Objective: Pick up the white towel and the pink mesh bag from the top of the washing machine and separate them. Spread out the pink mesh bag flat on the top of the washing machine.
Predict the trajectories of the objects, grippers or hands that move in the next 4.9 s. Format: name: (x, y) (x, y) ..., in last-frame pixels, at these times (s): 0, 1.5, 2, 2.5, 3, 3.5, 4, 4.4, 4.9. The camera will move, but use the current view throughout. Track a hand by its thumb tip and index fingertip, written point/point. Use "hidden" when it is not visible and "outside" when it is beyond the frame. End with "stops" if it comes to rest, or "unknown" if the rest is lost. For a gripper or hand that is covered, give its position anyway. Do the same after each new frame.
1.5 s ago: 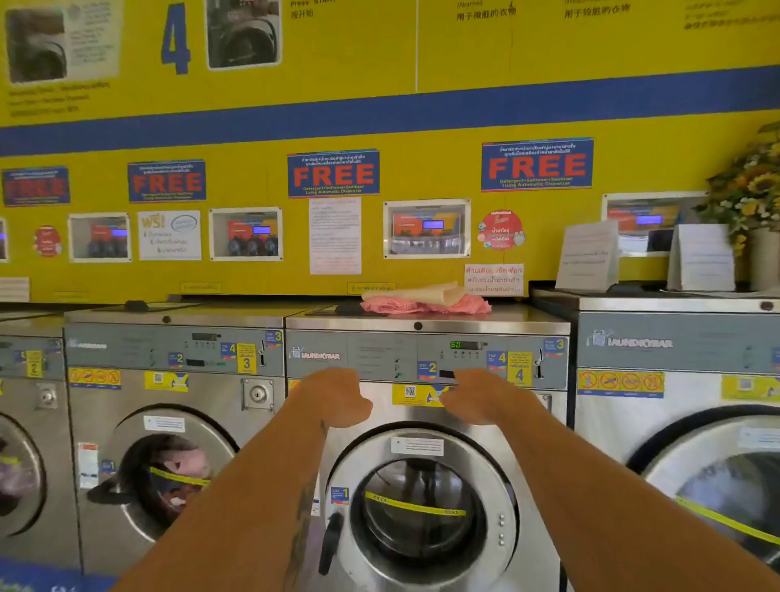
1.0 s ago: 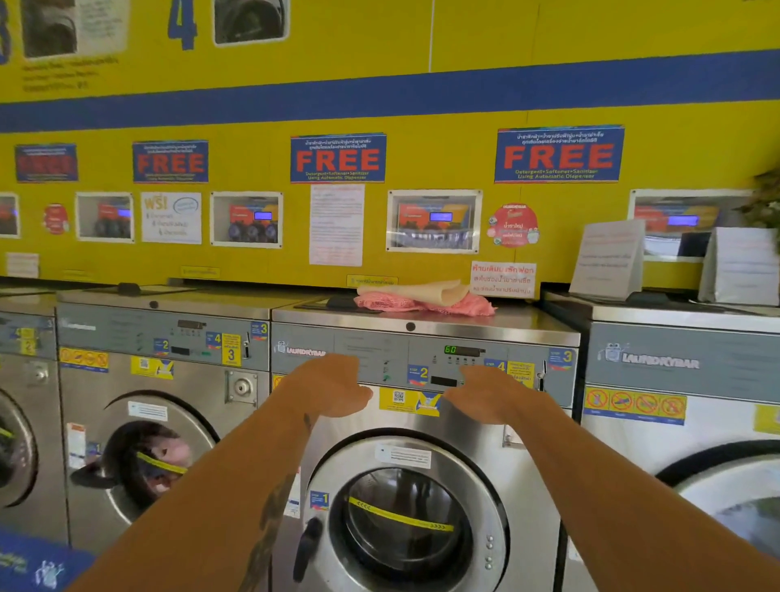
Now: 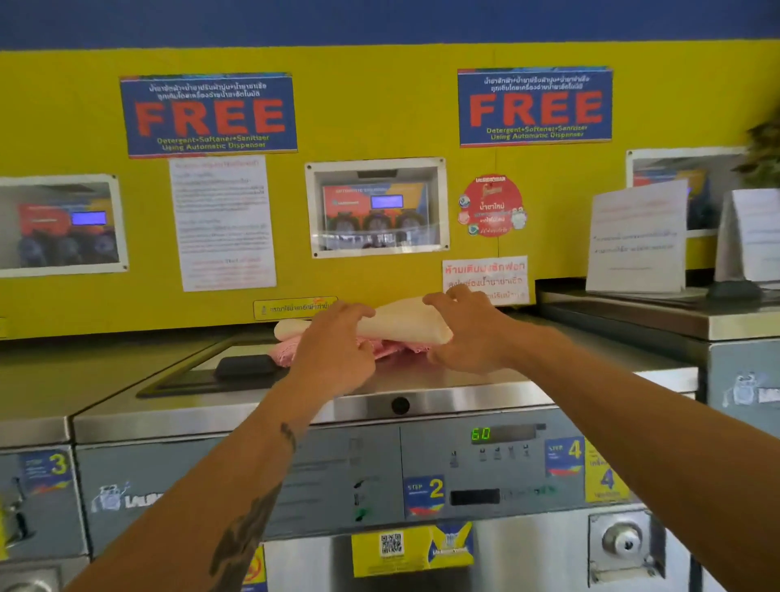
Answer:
white folded towel: (388, 323) (527, 312) (544, 340) (510, 335) stops
pink mesh bag: (290, 352) (290, 352) (290, 352) (353, 329) (327, 319) (336, 329) (349, 337) (338, 355) (323, 333)
pink mesh bag: (396, 350) (396, 350) (448, 315) (432, 307) (442, 308) (525, 321) (537, 318) stops
left hand: (367, 347)/(375, 312) (491, 319)/(504, 311) (467, 314)/(475, 306) (405, 287)/(418, 282) (401, 305)/(401, 275) (409, 319)/(415, 310) (393, 302)/(399, 298) (341, 337)/(338, 327) (314, 313)/(316, 315)
right hand: (423, 354)/(422, 295) (525, 334)/(541, 349) (497, 334)/(502, 325) (439, 293)/(438, 274) (425, 301)/(405, 292) (518, 329)/(508, 312) (452, 296)/(443, 272) (368, 333)/(359, 329) (405, 301)/(402, 284)

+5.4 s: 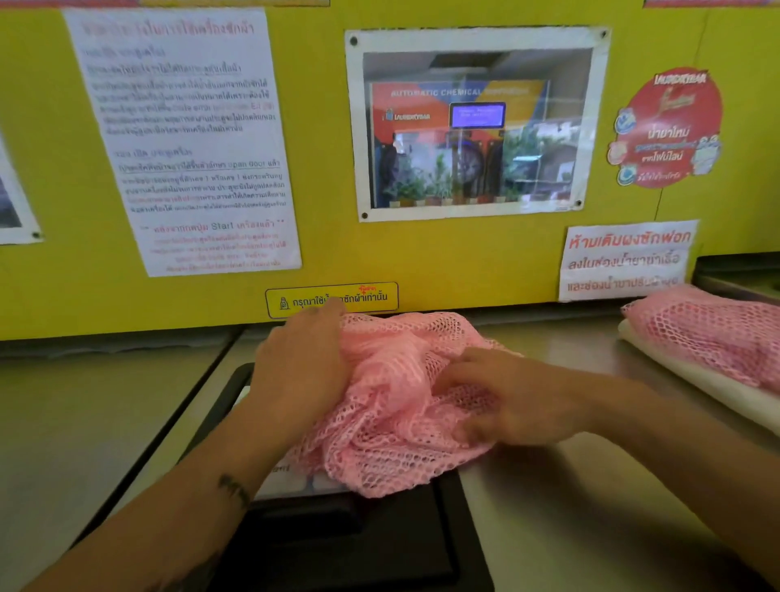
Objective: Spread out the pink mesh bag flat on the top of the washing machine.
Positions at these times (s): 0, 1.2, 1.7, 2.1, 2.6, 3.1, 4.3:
pink mesh bag: (390, 403) (402, 392) (455, 392) (460, 411) (470, 441) (468, 467) (484, 440)
left hand: (333, 337)/(336, 321) (372, 339)/(376, 329) (455, 448)/(452, 349) (394, 402)/(416, 393) (363, 325)/(396, 346) (469, 462)/(471, 424) (391, 344)/(389, 282)
right hand: (455, 422)/(441, 402) (466, 407)/(440, 350) (496, 370)/(484, 290) (477, 394)/(443, 344) (571, 331)/(534, 331) (483, 383)/(465, 362) (498, 418)/(483, 352)

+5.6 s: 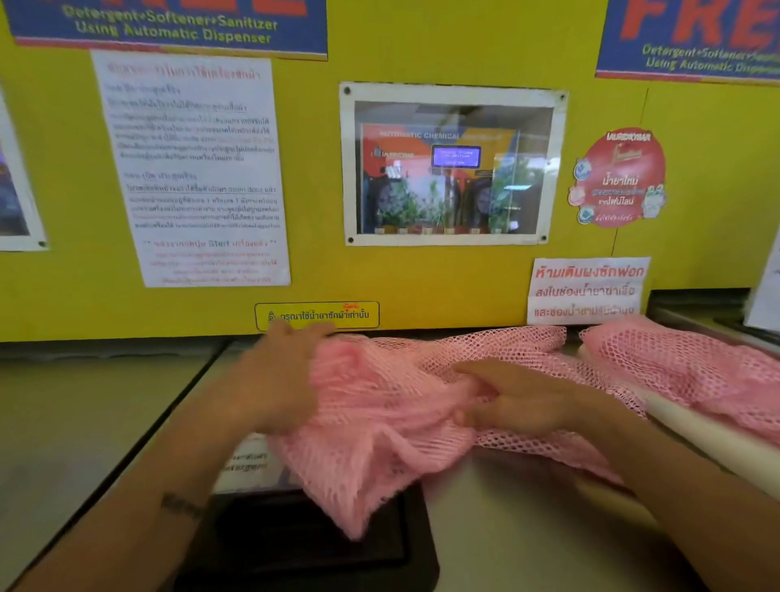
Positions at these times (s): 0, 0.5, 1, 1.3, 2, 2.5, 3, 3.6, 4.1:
pink mesh bag: (427, 409) (407, 421) (435, 437) (442, 444) (470, 462) (457, 453) (456, 441) (479, 414) (452, 418)
left hand: (302, 379)/(324, 318) (370, 463)/(360, 398) (343, 437)/(317, 387) (319, 363)/(312, 373) (375, 409)/(385, 382) (324, 358)/(334, 345) (323, 389)/(324, 394) (339, 396)/(341, 411) (331, 410)/(328, 329)
right hand: (451, 412)/(450, 360) (449, 411)/(422, 349) (450, 404)/(437, 336) (394, 456)/(371, 398) (436, 423)/(421, 385) (445, 406)/(433, 355) (443, 402)/(429, 357) (406, 421)/(414, 427) (420, 410)/(432, 421)

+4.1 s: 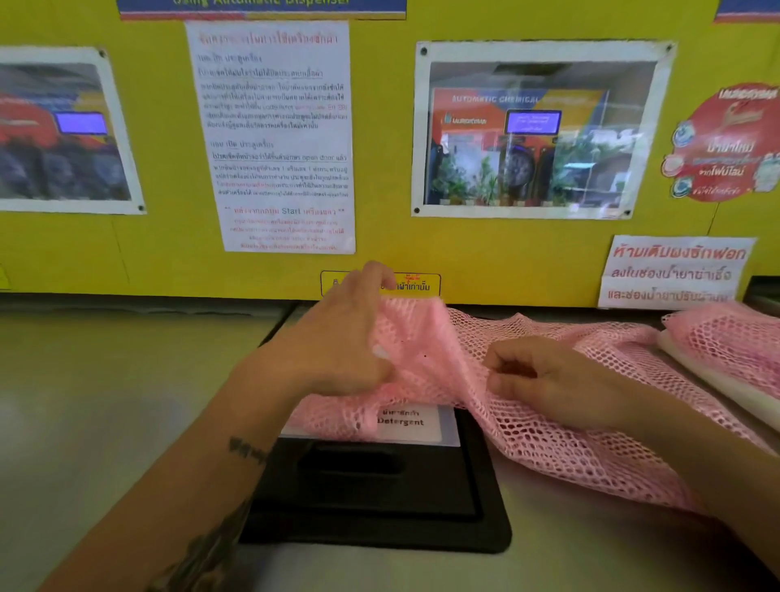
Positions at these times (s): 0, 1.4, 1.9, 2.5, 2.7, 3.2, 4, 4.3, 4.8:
pink mesh bag: (524, 391) (497, 444) (495, 459) (498, 445) (497, 446) (479, 437) (520, 438) (504, 414) (461, 434)
left hand: (401, 372)/(401, 294) (396, 401)/(371, 359) (406, 369)/(382, 366) (342, 316)/(362, 279) (427, 373)/(402, 345) (389, 377)/(370, 339) (556, 455)/(525, 384) outside outside
right hand: (487, 381)/(500, 392) (515, 444)/(465, 380) (459, 421)/(443, 370) (480, 408)/(473, 361) (485, 390)/(475, 349) (522, 392)/(521, 346) (698, 438)/(645, 378) (771, 405)/(700, 350) (749, 387)/(677, 334)

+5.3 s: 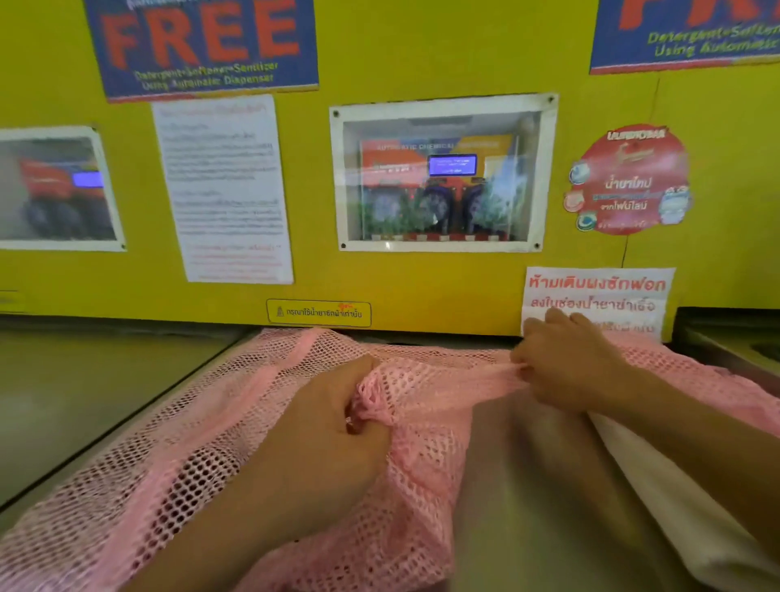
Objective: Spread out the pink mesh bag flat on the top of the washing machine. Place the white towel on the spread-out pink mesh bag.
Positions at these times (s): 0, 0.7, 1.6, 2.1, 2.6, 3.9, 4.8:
pink mesh bag: (268, 446) (335, 484) (262, 482) (293, 501) stops
pink mesh bag: (701, 378) (701, 378) (701, 378) (701, 378) (675, 415) (372, 413) (359, 401)
left hand: (383, 409)/(410, 402) (321, 507)/(342, 424) (144, 415)/(174, 392) (286, 359)/(303, 341) (595, 376)/(601, 352) (264, 319)/(280, 306) (250, 365)/(271, 322)
right hand: (512, 371)/(511, 367) (444, 386)/(441, 372) (367, 420)/(379, 380) (510, 376)/(498, 329) (700, 406)/(666, 376) (440, 341)/(432, 329) (386, 359)/(382, 351)

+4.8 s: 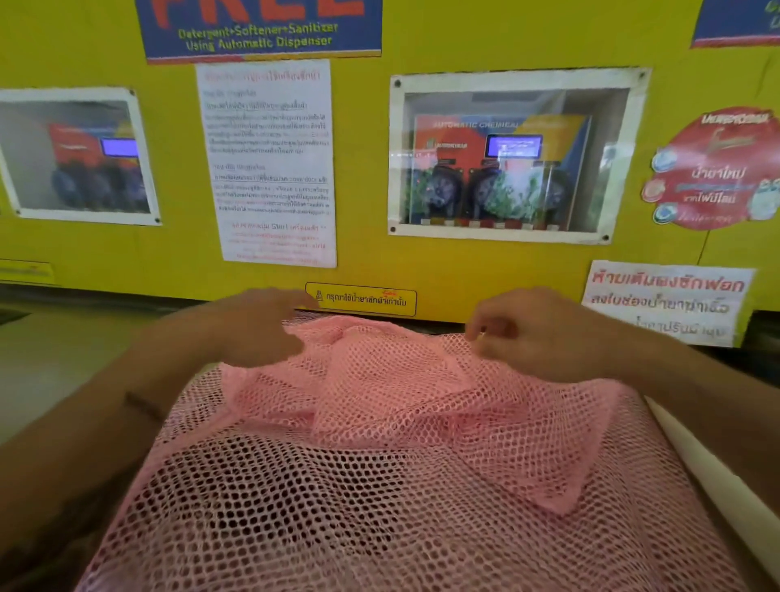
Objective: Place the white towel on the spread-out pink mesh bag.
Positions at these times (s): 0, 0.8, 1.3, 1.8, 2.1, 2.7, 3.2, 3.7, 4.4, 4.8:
pink mesh bag: (420, 397) (403, 368) (422, 349) (446, 430) (444, 421) (377, 492) (282, 456) (325, 434) (306, 440) (283, 467)
left hand: (308, 353)/(325, 307) (346, 403)/(347, 373) (260, 265)/(283, 252) (439, 469)/(439, 446) (398, 449)/(404, 464) (217, 379)/(217, 384) (204, 410)/(208, 407) (213, 407)/(162, 449) (185, 366)/(202, 290) (97, 403)/(128, 371)
right hand: (464, 355)/(455, 346) (536, 322)/(519, 305) (627, 272)/(598, 257) unknown

